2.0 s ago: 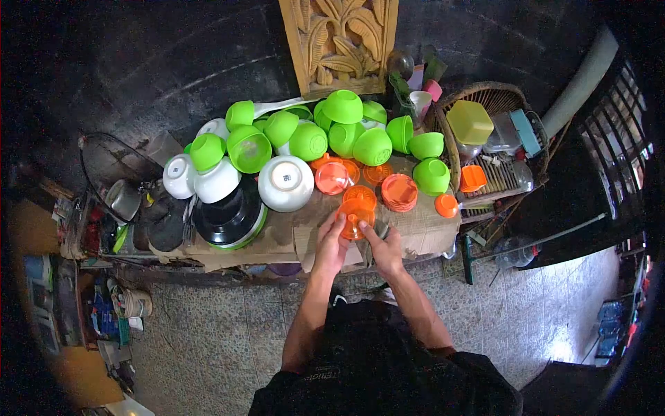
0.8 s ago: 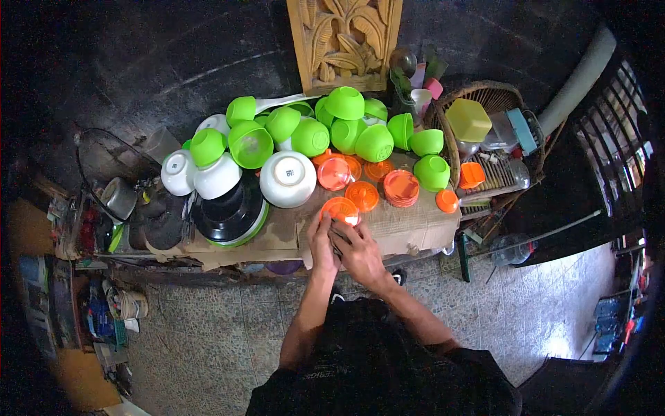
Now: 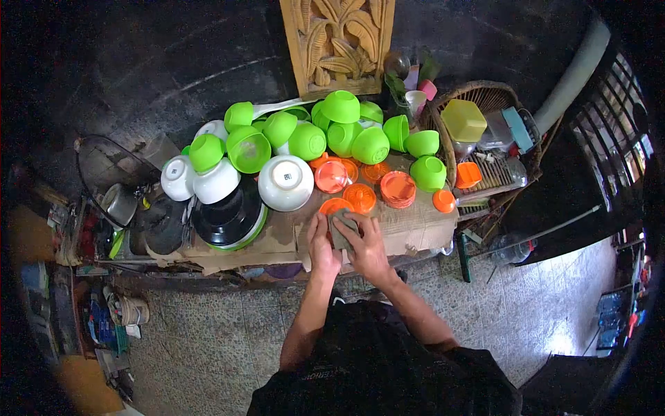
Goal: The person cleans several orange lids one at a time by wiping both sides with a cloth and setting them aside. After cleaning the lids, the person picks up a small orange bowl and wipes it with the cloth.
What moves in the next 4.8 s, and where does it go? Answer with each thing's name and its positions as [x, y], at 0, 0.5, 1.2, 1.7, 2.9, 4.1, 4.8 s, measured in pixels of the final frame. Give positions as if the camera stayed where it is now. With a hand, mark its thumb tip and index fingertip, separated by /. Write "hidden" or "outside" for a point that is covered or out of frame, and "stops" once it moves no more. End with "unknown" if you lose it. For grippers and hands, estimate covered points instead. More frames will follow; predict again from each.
translucent orange lid: [336, 215] [339, 221] [327, 213] [346, 238] [338, 228] [350, 211] [344, 222]
grey-green cloth: [342, 229] [359, 220] [335, 240] [347, 219] [347, 223] [356, 230] [357, 217]
left hand: [320, 213]/[330, 205] [326, 214]/[336, 206] [306, 213]/[322, 205] [340, 223]/[352, 224] [328, 217]/[335, 208] [321, 210]/[329, 198] [329, 213]/[345, 207]
right hand: [353, 242]/[338, 219] [361, 231]/[357, 205] [346, 251]/[332, 229] [352, 229]/[347, 207] [353, 234]/[346, 208] [356, 241]/[350, 217] [360, 229]/[357, 204]

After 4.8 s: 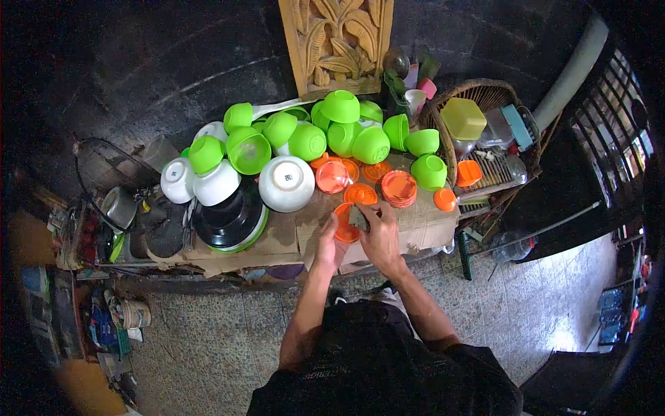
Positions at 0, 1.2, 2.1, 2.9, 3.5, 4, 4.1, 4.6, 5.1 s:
translucent orange lid: [346, 223] [329, 211] [326, 216] [332, 221] [344, 227] [335, 222] [336, 223] [344, 217] [346, 210]
grey-green cloth: [359, 217] [330, 229] [336, 240] [337, 246] [353, 233] [351, 246] [363, 238] [367, 219] [351, 222]
left hand: [330, 213]/[347, 207] [307, 209]/[330, 202] [302, 209]/[325, 199] [311, 215]/[333, 203] [331, 215]/[347, 203] [315, 214]/[330, 200] [318, 214]/[332, 203] [329, 216]/[335, 207] [334, 216]/[340, 207]
right hand: [362, 229]/[358, 204] [338, 235]/[329, 213] [342, 246]/[329, 227] [345, 254]/[331, 233] [356, 241]/[349, 217] [350, 251]/[343, 231] [351, 239]/[351, 223] [363, 225]/[368, 202] [358, 235]/[353, 209]

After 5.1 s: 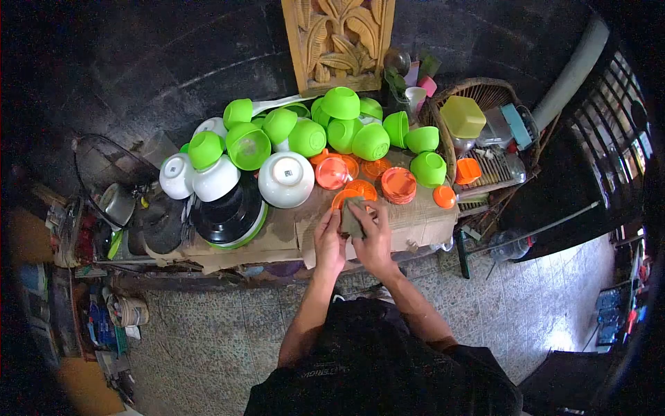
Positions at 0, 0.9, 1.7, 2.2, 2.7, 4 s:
translucent orange lid: [346, 206] [356, 226] [340, 208] [355, 214] [364, 205] [361, 194]
grey-green cloth: [351, 217] [364, 213] [356, 229] [377, 228] [384, 223] [374, 230]
left hand: [334, 212]/[340, 203] [349, 219]/[360, 217] [320, 213]/[329, 206] [337, 213]/[345, 205] [368, 209]/[363, 199] [338, 178]/[332, 171]
right hand: [358, 230]/[354, 205] [367, 220]/[366, 201] [367, 242]/[353, 216] [378, 207]/[375, 204] [384, 207]/[377, 210] [370, 227]/[370, 219]

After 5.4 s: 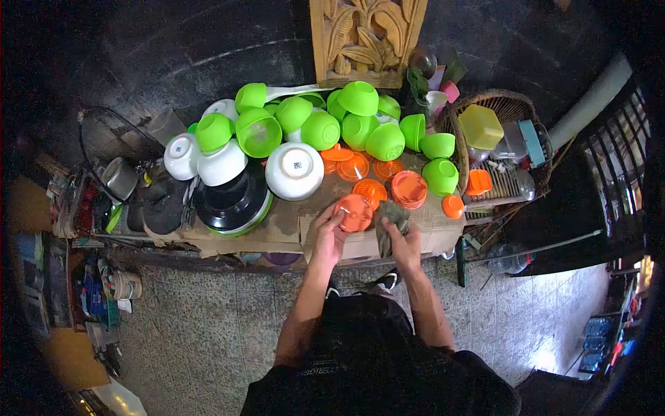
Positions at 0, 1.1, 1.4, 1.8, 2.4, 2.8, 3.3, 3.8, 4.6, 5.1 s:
salmon-orange lid: [353, 213] [328, 205] [332, 208] [340, 218] [342, 209] [325, 212] [342, 224] [334, 216] [337, 214] [333, 211]
grey-green cloth: [390, 223] [336, 238] [349, 237] [366, 216] [335, 228] [333, 243] [360, 215] [343, 233] [349, 222] [350, 228]
left hand: [341, 209]/[347, 198] [311, 209]/[315, 193] [313, 211]/[324, 196] [328, 213]/[341, 203] [313, 216]/[330, 210] [298, 213]/[317, 200] [325, 217]/[338, 206] [314, 215]/[334, 202] [340, 220]/[340, 198] [308, 214]/[328, 200]
right hand: [383, 221]/[381, 218] [347, 252]/[328, 229] [356, 246]/[348, 218] [362, 224]/[362, 202] [338, 242]/[328, 220] [341, 255]/[329, 233] [365, 226]/[363, 199] [350, 247]/[347, 216] [357, 231]/[351, 206] [355, 242]/[344, 218]

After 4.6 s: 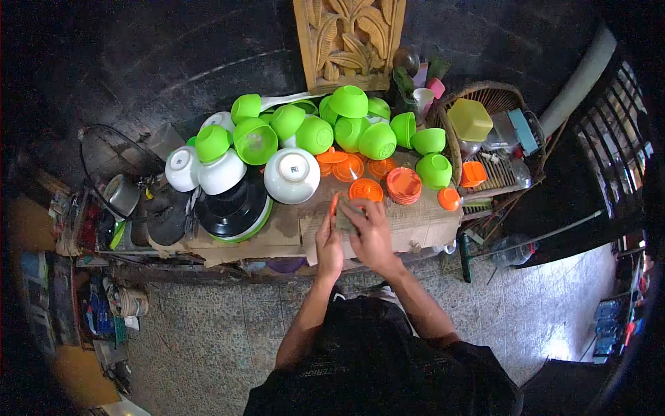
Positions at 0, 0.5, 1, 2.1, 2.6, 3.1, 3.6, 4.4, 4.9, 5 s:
salmon-orange lid: [335, 211] [331, 209] [330, 208] [331, 209] [336, 209] [329, 211] [336, 225] [331, 214] [332, 208] [329, 208]
grey-green cloth: [346, 218] [348, 223] [342, 227] [358, 215] [342, 217] [354, 228] [344, 220] [352, 228] [337, 231] [337, 234]
left hand: [337, 216]/[337, 196] [306, 214]/[325, 199] [309, 212]/[324, 198] [309, 213]/[325, 197] [324, 215]/[331, 203] [302, 214]/[320, 201] [327, 217]/[337, 210] [304, 216]/[322, 204] [313, 213]/[328, 206] [306, 213]/[320, 204]
right hand: [355, 227]/[347, 202] [353, 237]/[341, 214] [351, 241]/[335, 218] [353, 225]/[345, 204] [346, 232]/[338, 207] [349, 231]/[347, 214] [349, 229]/[344, 205] [351, 236]/[346, 212] [346, 246]/[329, 226] [343, 247]/[329, 228]

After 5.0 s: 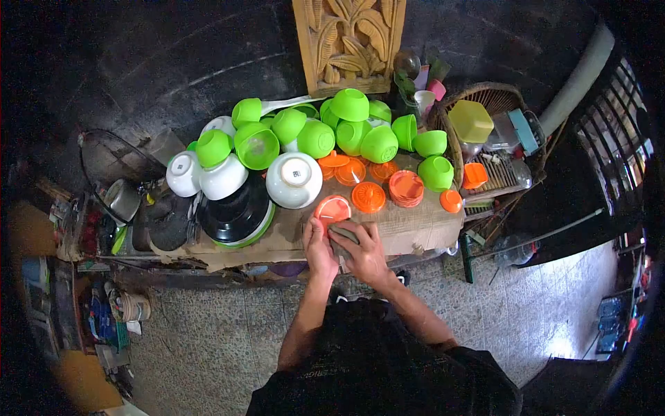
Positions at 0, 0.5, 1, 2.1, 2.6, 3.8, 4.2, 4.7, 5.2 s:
salmon-orange lid: [332, 212] [335, 220] [338, 215] [331, 223] [340, 232] [336, 224] [344, 235] [333, 224] [344, 222]
grey-green cloth: [341, 238] [365, 224] [340, 239] [340, 252] [347, 229] [350, 246] [350, 226] [353, 237] [346, 242]
left hand: [309, 217]/[323, 208] [310, 220]/[325, 206] [317, 213]/[335, 204] [306, 216]/[327, 202] [324, 217]/[343, 203] [311, 218]/[332, 203] [325, 216]/[345, 202] [309, 214]/[329, 202] [326, 215]/[348, 204]
right hand: [347, 251]/[333, 233] [365, 226]/[366, 203] [350, 249]/[333, 230] [343, 254]/[331, 238] [352, 240]/[346, 214] [354, 255]/[341, 236] [358, 236]/[353, 210] [355, 244]/[347, 229] [349, 252]/[340, 227]

